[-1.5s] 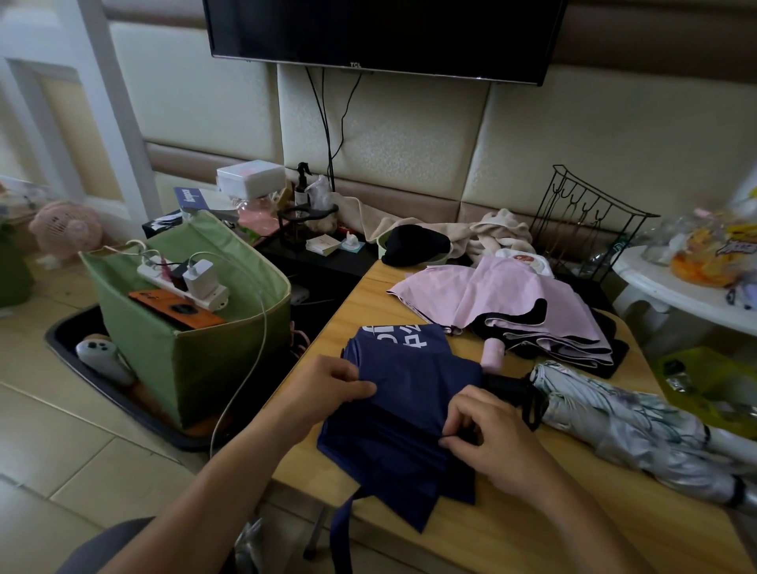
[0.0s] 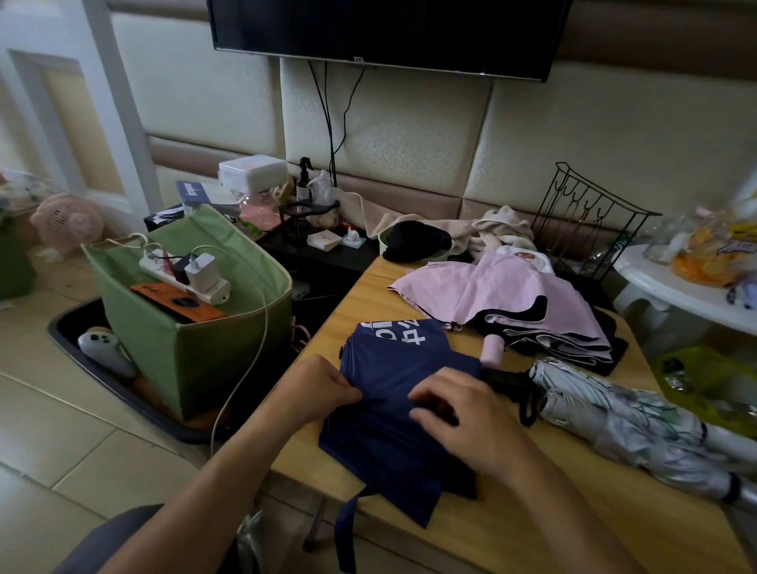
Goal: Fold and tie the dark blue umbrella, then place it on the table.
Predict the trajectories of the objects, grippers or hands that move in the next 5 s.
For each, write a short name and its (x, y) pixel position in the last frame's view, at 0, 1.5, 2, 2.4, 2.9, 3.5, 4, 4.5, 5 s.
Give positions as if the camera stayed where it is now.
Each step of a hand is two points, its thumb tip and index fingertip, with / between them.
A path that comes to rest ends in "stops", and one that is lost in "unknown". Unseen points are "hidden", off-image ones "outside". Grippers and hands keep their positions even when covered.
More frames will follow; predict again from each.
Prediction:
dark blue umbrella: (400, 402) (414, 401) (418, 391) (410, 411) (400, 411) (398, 414) (400, 416) (392, 412) (400, 418)
left hand: (358, 393)/(349, 402) (375, 374)/(392, 377) (377, 375)/(392, 380) (358, 340)/(392, 380) (372, 350)/(366, 366) (357, 333)/(356, 326) (374, 363)/(369, 326) (374, 366)/(364, 331) (401, 343)/(392, 324)
right hand: (411, 411)/(413, 402) (406, 322)/(407, 308) (425, 293)/(427, 297) (415, 351)/(416, 351) (425, 399)/(409, 391) (425, 398)/(409, 392) (409, 345)/(399, 346) (392, 365)/(401, 341) (415, 378)/(418, 344)

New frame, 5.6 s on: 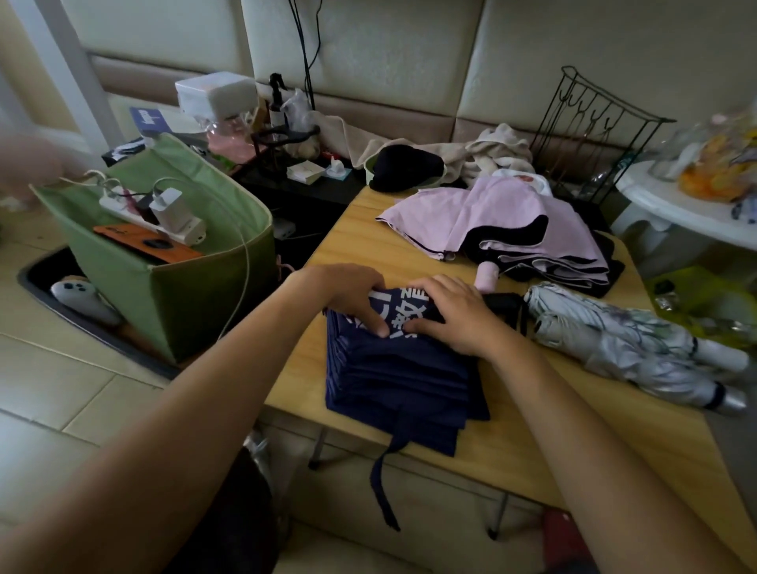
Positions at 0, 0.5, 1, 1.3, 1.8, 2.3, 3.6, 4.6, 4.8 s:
dark blue umbrella: (402, 355) (400, 357) (395, 363) (407, 351) (419, 334) (422, 326) (430, 309) (418, 308) (419, 301)
left hand: (389, 334)/(380, 300) (393, 342)/(386, 307) (424, 311)/(391, 329) (412, 347)/(399, 324) (410, 323)/(394, 284) (415, 284)/(400, 257) (407, 312)/(410, 279) (400, 320)/(381, 285) (395, 311)/(381, 284)
right hand: (402, 322)/(407, 284) (404, 325)/(412, 291) (405, 361)/(416, 309) (415, 343)/(424, 307) (428, 325)/(437, 302) (431, 321)/(435, 293) (443, 319)/(457, 301) (453, 314)/(455, 300) (444, 302)/(445, 275)

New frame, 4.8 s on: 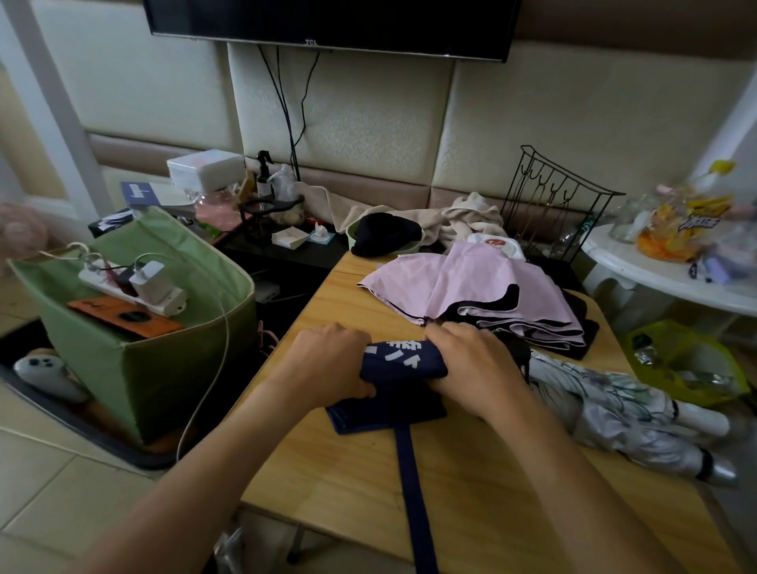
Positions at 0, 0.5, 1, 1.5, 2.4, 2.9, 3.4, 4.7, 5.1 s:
dark blue umbrella: (400, 373) (399, 382) (391, 376) (385, 374) (394, 382) (382, 380) (395, 368) (383, 386) (378, 376)
left hand: (376, 385)/(361, 356) (379, 403)/(370, 366) (372, 388)/(373, 362) (378, 387)/(372, 364) (371, 385)/(377, 359) (363, 409)/(363, 389) (363, 368)/(369, 347) (359, 399)/(365, 372) (355, 410)/(353, 389)
right hand: (425, 373)/(424, 346) (430, 392)/(437, 377) (386, 420)/(390, 351) (381, 404)/(393, 358) (417, 399)/(416, 383) (406, 383)/(408, 372) (422, 393)/(424, 373) (405, 398)/(415, 385) (403, 392)/(400, 365)

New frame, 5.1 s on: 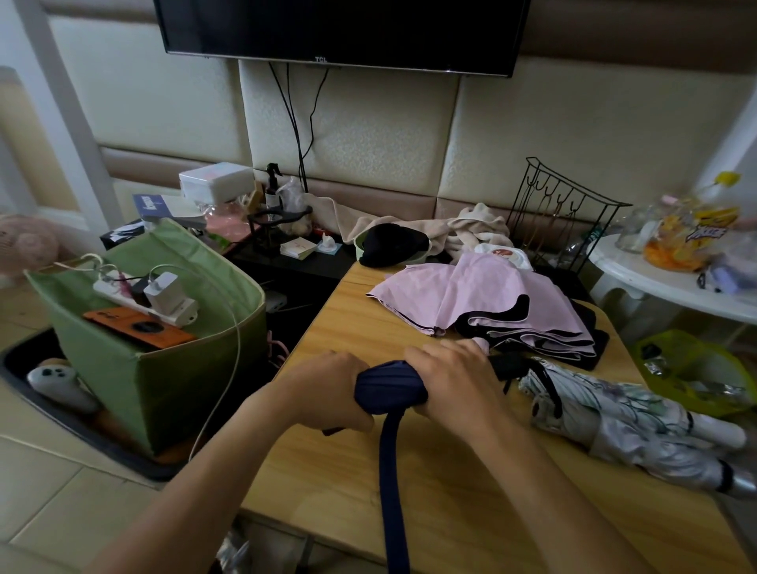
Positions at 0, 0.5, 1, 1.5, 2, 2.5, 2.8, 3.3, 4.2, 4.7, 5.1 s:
dark blue umbrella: (392, 387) (406, 375) (387, 336) (380, 329) (403, 352) (413, 334) (390, 348) (406, 353) (384, 356) (390, 364) (391, 362)
left hand: (369, 421)/(366, 400) (377, 406)/(371, 392) (368, 389)/(355, 383) (372, 390)/(358, 386) (396, 413)/(376, 405) (422, 396)/(393, 377) (406, 384)/(389, 381) (428, 384)/(419, 403) (396, 373)/(405, 382) (409, 388)/(409, 390) (407, 383)/(409, 386)
right hand: (416, 403)/(414, 376) (422, 394)/(429, 344) (386, 354)/(382, 392) (397, 354)/(401, 376) (406, 356)/(393, 360) (395, 344)/(392, 354) (402, 340)/(412, 377) (410, 336)/(416, 380) (404, 359)/(403, 383) (405, 353)/(407, 384) (408, 353)/(412, 385)

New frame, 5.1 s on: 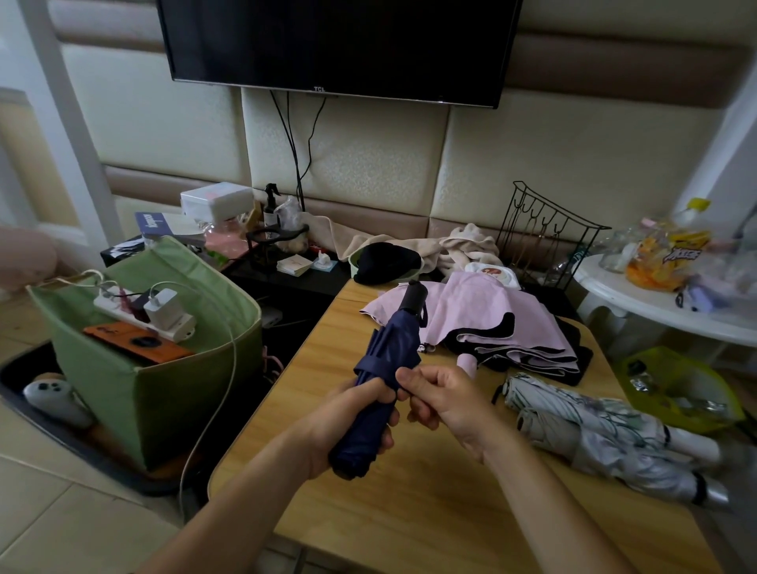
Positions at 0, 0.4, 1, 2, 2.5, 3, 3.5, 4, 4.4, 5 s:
dark blue umbrella: (381, 376) (381, 377) (396, 381) (412, 403) (405, 407) (405, 400) (412, 406) (398, 436) (385, 420) (422, 422)
left hand: (396, 396)/(398, 400) (396, 402)/(399, 412) (401, 425)/(387, 405) (425, 444)/(405, 411) (415, 434)/(396, 421) (423, 430)/(412, 426) (400, 457)/(390, 434) (397, 440)/(389, 417) (371, 455)/(361, 431) (380, 432)/(389, 410)
right hand: (397, 368)/(401, 399) (392, 371)/(385, 379) (413, 349)/(413, 357) (421, 348)/(439, 354) (410, 351)/(439, 356) (438, 328)/(437, 340) (444, 341)/(448, 354) (380, 377)/(395, 416) (378, 444)/(390, 409) (448, 450)/(451, 419)

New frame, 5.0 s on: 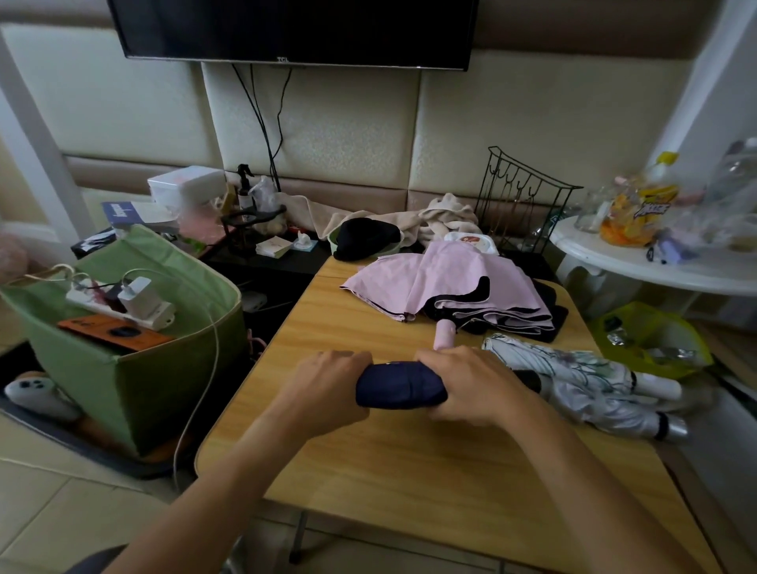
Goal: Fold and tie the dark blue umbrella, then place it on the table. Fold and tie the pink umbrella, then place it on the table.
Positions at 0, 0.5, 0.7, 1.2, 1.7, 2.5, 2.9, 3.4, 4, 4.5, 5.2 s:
dark blue umbrella: (401, 386) (531, 364) (552, 362) (565, 370) (586, 374) stops
pink umbrella: (447, 286) (447, 286) (447, 286) (449, 283) (430, 294) (373, 372) (370, 371) (368, 367) (366, 364) (365, 352) (366, 325)
left hand: (361, 398)/(368, 376) (493, 383)/(503, 341) (525, 371)/(517, 328) (473, 335)/(478, 327) (380, 337)/(396, 333) (281, 358)/(291, 333) (297, 364)/(260, 329) (326, 364)/(318, 372) (290, 323)/(301, 333) (366, 439)/(350, 419) (315, 319)/(316, 336)
right hand: (427, 409)/(428, 381) (558, 386)/(552, 352) (563, 380)/(574, 339) (553, 342)/(545, 355) (543, 340)/(543, 362) (443, 338)/(442, 339) (400, 375)/(385, 351) (403, 365)/(393, 356) (394, 374)/(373, 311) (392, 350)/(392, 348) (399, 342)/(392, 333)

